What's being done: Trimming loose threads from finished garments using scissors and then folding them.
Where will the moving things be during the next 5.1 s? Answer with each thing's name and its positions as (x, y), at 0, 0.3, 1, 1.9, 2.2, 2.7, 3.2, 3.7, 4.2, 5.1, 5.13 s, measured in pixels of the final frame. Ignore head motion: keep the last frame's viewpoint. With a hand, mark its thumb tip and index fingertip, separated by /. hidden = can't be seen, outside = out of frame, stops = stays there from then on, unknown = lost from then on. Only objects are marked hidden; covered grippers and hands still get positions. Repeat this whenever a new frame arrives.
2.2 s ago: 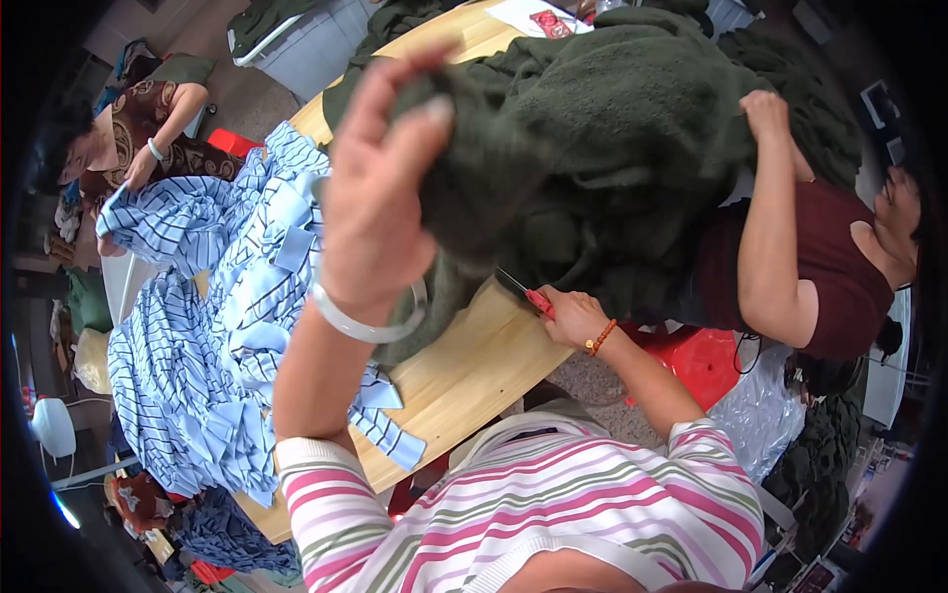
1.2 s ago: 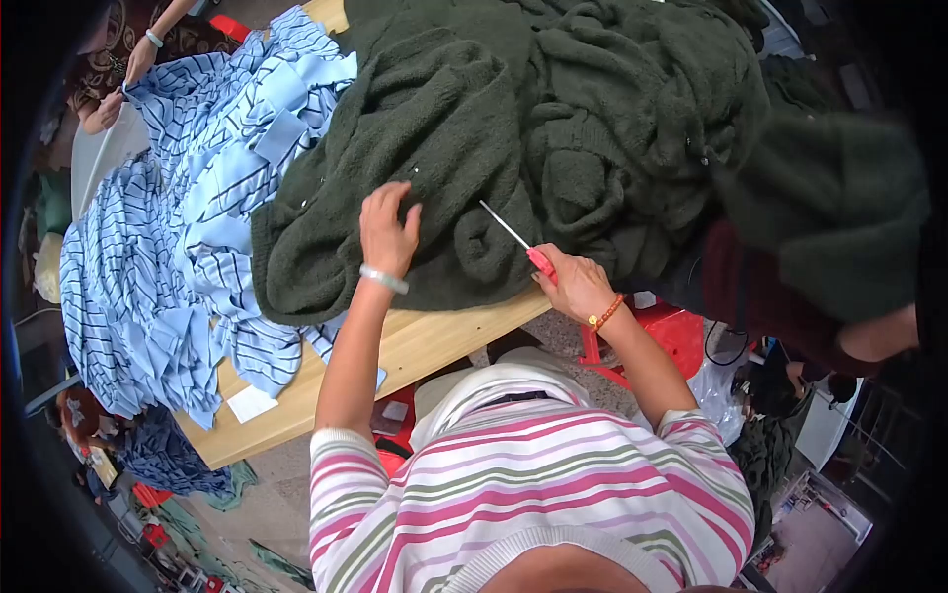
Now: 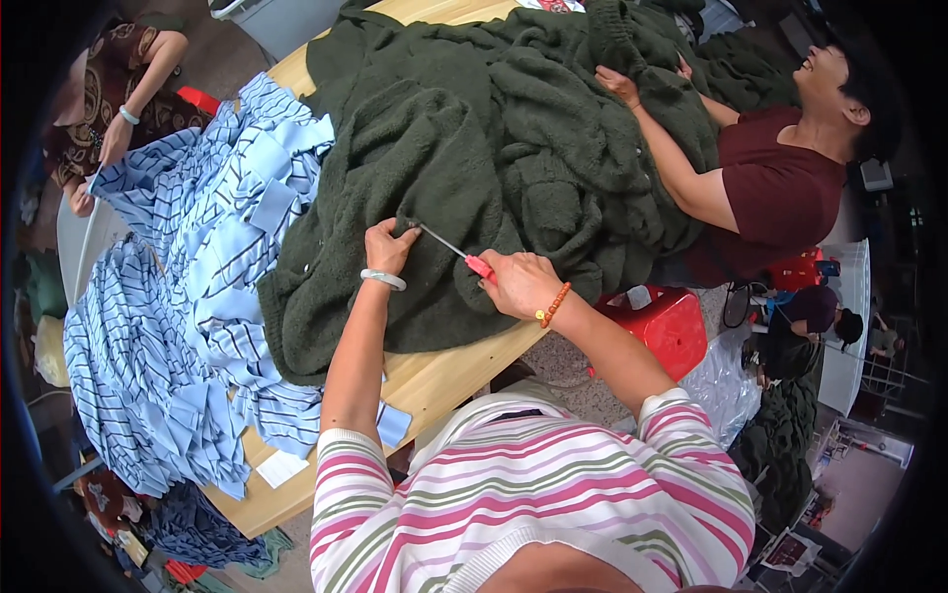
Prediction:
red-handled thread trimmer: (468, 259) (459, 269) (462, 269) (463, 264) (468, 268) (458, 271) (477, 261) (453, 294) (460, 286) (470, 253) (472, 252)
left hand: (415, 231)/(408, 228) (414, 231)/(410, 229) (416, 233)/(413, 235) (413, 241)/(409, 235) (405, 225)/(404, 219) (407, 228)/(389, 241) (375, 248)/(380, 255) (398, 266)/(395, 265) (396, 255)/(396, 253) (352, 245)/(358, 225) (346, 247)/(352, 228)
right hand: (485, 284)/(489, 268) (478, 288)/(483, 274) (481, 288)/(487, 274) (478, 289)/(479, 268) (482, 292)/(482, 269) (470, 296)/(474, 280) (489, 286)/(489, 265) (476, 312)/(478, 295) (478, 308)/(475, 286) (489, 274)/(489, 256) (489, 275)/(488, 257)

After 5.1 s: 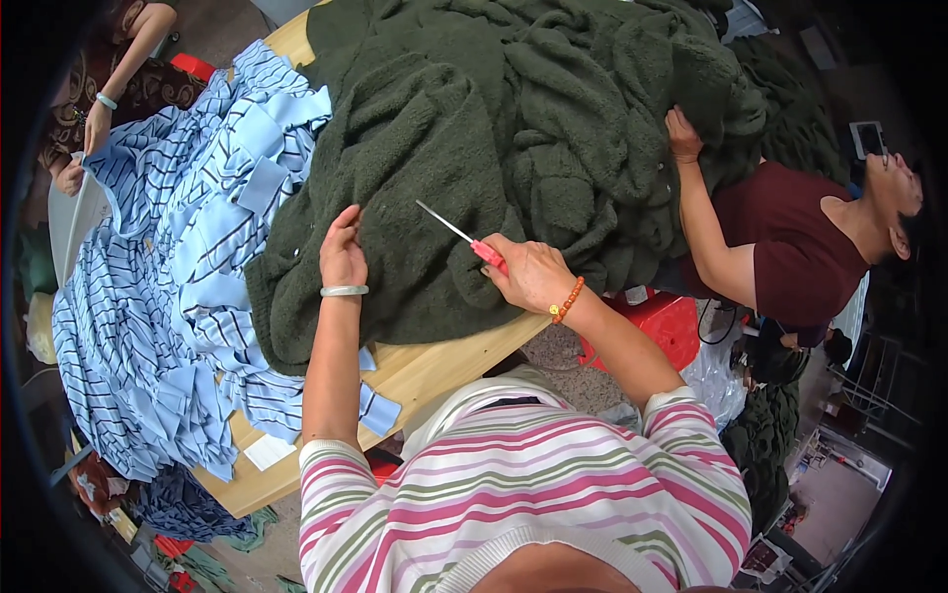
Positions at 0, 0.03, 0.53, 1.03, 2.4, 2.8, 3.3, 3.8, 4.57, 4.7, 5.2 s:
red-handled thread trimmer: (476, 245) (477, 244) (476, 248) (468, 250) (448, 289) (462, 278) (445, 308) (436, 308) (457, 307) (450, 321) (447, 338)
left hand: (350, 225)/(357, 204) (344, 227)/(351, 206) (407, 212)/(396, 202) (405, 216)/(400, 217) (391, 255)/(390, 256) (379, 267)/(380, 264) (381, 290)/(377, 288) (381, 289)/(380, 286) (374, 321)/(372, 304) (385, 321)/(382, 306) (371, 319)/(373, 317)
right hand: (494, 270)/(495, 250) (493, 270)/(494, 250) (493, 272)/(494, 252) (488, 276)/(494, 261) (471, 306)/(471, 287) (480, 299)/(481, 279) (468, 322)/(468, 306) (461, 323)/(464, 309) (476, 324)/(471, 302) (472, 334)/(470, 316) (473, 351)/(471, 335)

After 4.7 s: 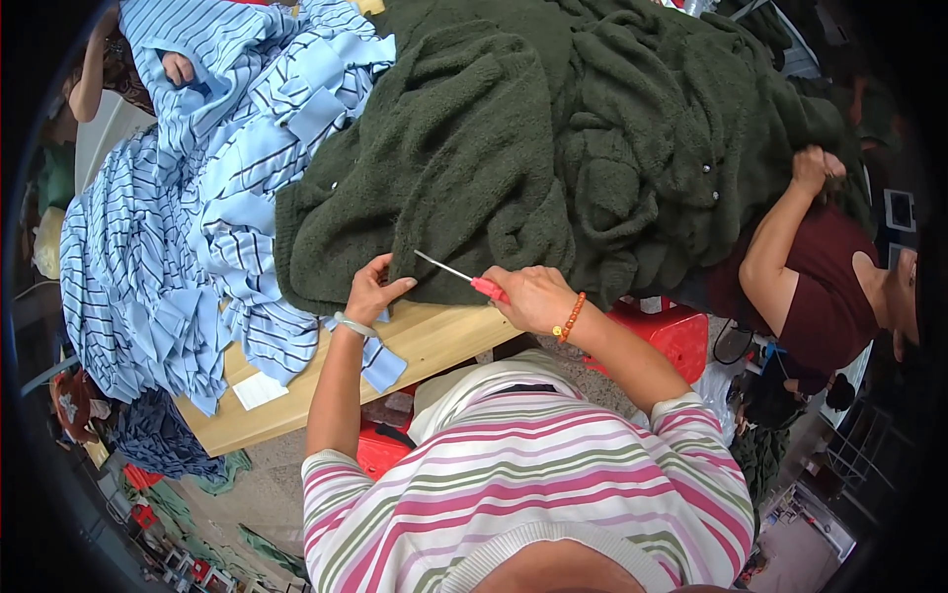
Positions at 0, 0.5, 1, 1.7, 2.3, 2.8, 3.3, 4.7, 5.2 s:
red-handled thread trimmer: (476, 283) (471, 300) (473, 294) (675, 197) (806, 135) (621, 179) (549, 237) (524, 217) (511, 235)
dark green buttoned cardigan: (441, 175) (436, 173) (433, 176) (535, 128) (730, 93) (686, 85) (686, 85) hidden hidden
dark green buttoned cardigan: (511, 18) (511, 18) (511, 18) (511, 18) (511, 18) (462, 109) (467, 119) (466, 127) (463, 136)
left hand: (407, 275)/(405, 261) (392, 272)/(394, 270) (321, 286)/(315, 288) (569, 264)/(590, 261) (642, 200)/(656, 169) (448, 203)/(453, 189) (439, 215)/(434, 198) (436, 203)/(432, 187) (442, 200)/(438, 196)
right hand: (496, 300)/(497, 282) (495, 316)/(495, 300) (495, 309)/(494, 295) (577, 194)/(592, 194) (792, 145)/(811, 133) (618, 207)/(628, 177) (560, 260)/(557, 230) (531, 237)/(531, 218) (525, 257)/(528, 243)

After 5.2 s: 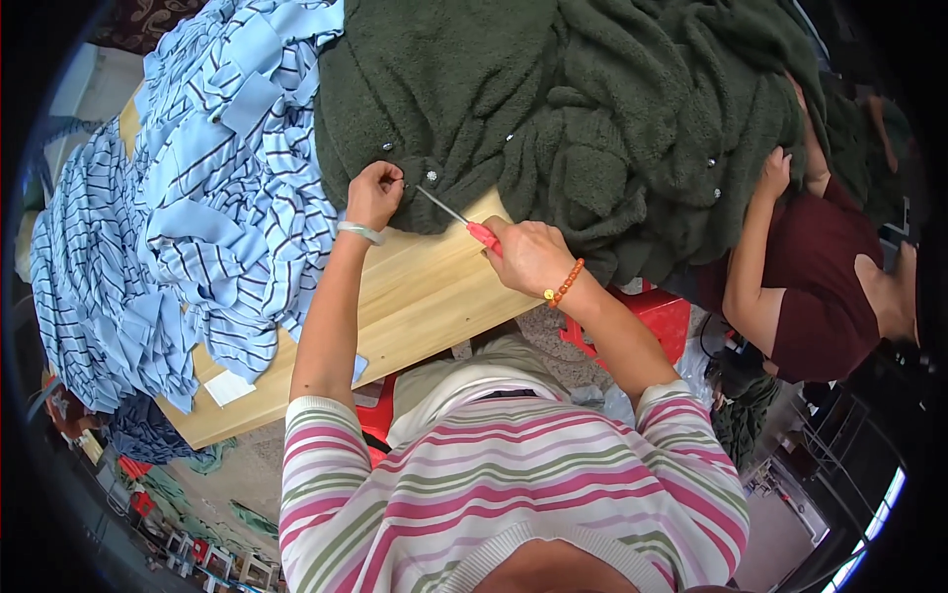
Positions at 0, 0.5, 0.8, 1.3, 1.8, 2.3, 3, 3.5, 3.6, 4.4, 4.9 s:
red-handled thread trimmer: (471, 227) (502, 227) (487, 242) (475, 230) (471, 236) (453, 222) (472, 235) (527, 195) (520, 192) (563, 224) (551, 193)
dark green buttoned cardigan: (427, 104) (436, 95) (436, 85) (434, 92) (427, 94) (424, 92) (430, 89) (423, 69) (411, 72) (416, 41) (325, 43)
left hand: (398, 181)/(394, 177) (424, 194)/(424, 175) (417, 171)/(415, 159) (405, 166)/(408, 166) (414, 174)/(413, 175) (397, 147)/(393, 138) (418, 177)/(420, 161) (225, 244)/(220, 230) (192, 291)/(186, 280) (458, 104)/(486, 70) (181, 107)/(189, 77)
right hand: (487, 253)/(491, 235) (512, 249)/(515, 230) (506, 261)/(511, 254) (492, 255)/(497, 238) (490, 259)/(494, 241) (476, 244)/(485, 232) (490, 256)/(497, 246) (525, 220)/(534, 201) (521, 218)/(529, 199) (556, 243)/(567, 226) (549, 219)/(555, 198)

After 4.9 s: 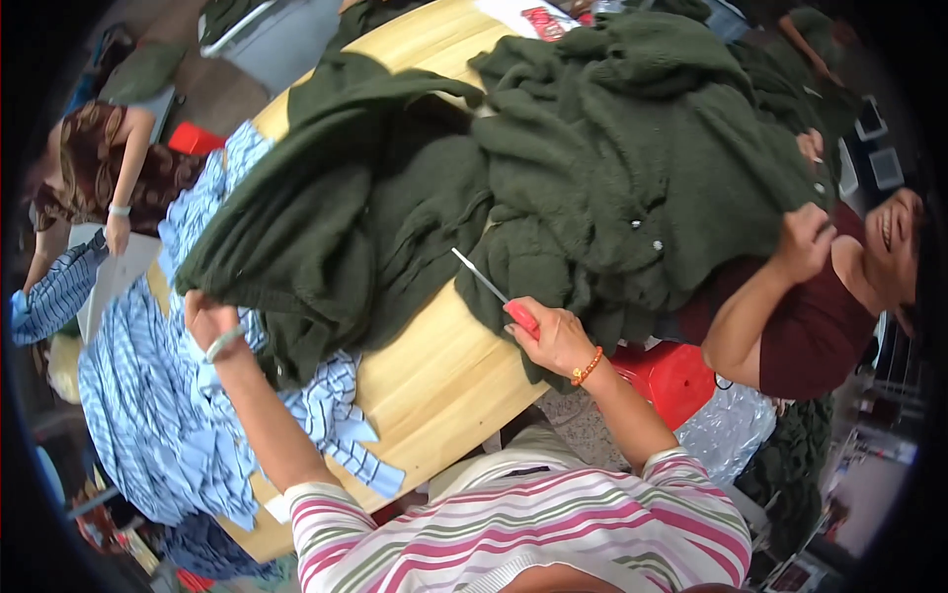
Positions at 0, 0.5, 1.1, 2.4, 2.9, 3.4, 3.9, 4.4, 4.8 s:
red-handled thread trimmer: (510, 305) (471, 356) (450, 366) (436, 346) (433, 352) (425, 348) (388, 344) (431, 310) (461, 356)
dark green buttoned cardigan: (304, 222) (311, 254) (310, 262) (318, 253) (323, 249) (326, 246) (328, 244) (323, 246) (323, 250)
left hand: (206, 290)/(206, 264) (374, 329)/(370, 312) (331, 325)/(345, 310) (339, 316)/(344, 310) (358, 311)/(364, 312) (325, 310)/(334, 309) (328, 304)/(331, 305) (351, 315)/(357, 317) (393, 311)/(399, 319)
right hand: (513, 328)/(514, 308) (482, 372)/(479, 352) (464, 378)/(459, 361) (448, 364)/(445, 344) (446, 370)/(446, 351) (439, 367)/(438, 348) (407, 362)/(414, 347) (442, 335)/(447, 318) (476, 374)/(480, 360)

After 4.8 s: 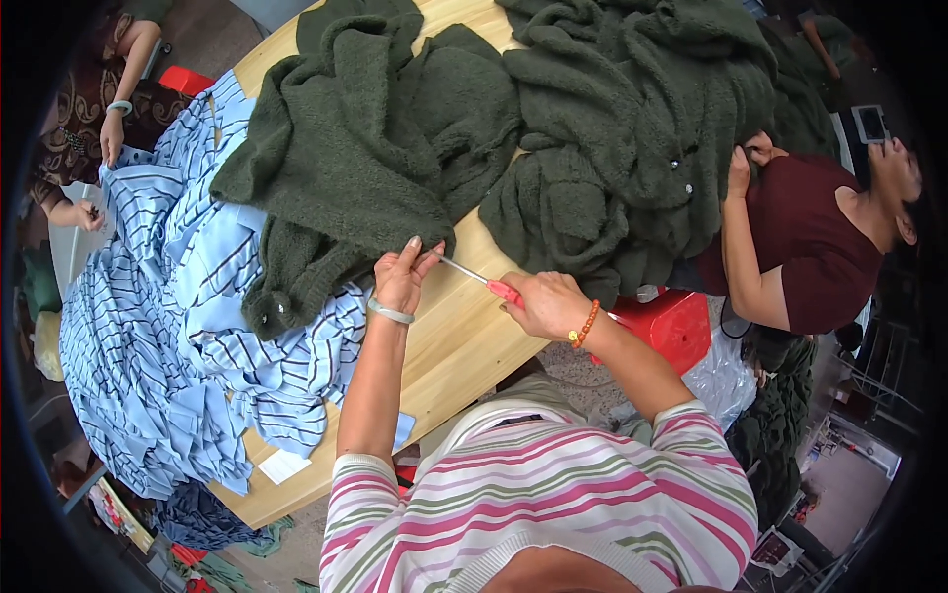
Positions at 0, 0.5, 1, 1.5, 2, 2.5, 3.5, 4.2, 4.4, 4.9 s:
red-handled thread trimmer: (492, 285) (483, 294) (509, 295) (484, 310) hidden hidden (526, 269) (482, 255) (485, 246) (497, 251)
dark green buttoned cardigan: (338, 170) (339, 168) (341, 171) (312, 164) (362, 229) (720, 85) (679, 64) stops
dark green buttoned cardigan: (467, 107) (467, 107) (467, 107) (467, 107) (467, 107) (467, 107) (416, 146) (422, 163) stops
left hand: (413, 237)/(420, 246) (401, 245)/(411, 252) (437, 245)/(435, 256) (288, 305)/(278, 302) (375, 459)/(321, 351) (681, 282)/(702, 258) (444, 273)/(437, 253) (414, 210)/(412, 204) (425, 217)/(412, 206) (399, 225)/(403, 215)
right hand: (508, 304)/(511, 290) (505, 314)/(508, 301) (528, 314)/(528, 296) (501, 326)/(499, 311) (423, 275)/(404, 245) (815, 49)/(816, 48) (540, 289)/(530, 258) (505, 270)/(508, 257) (504, 265)/(507, 250) (514, 271)/(513, 253)

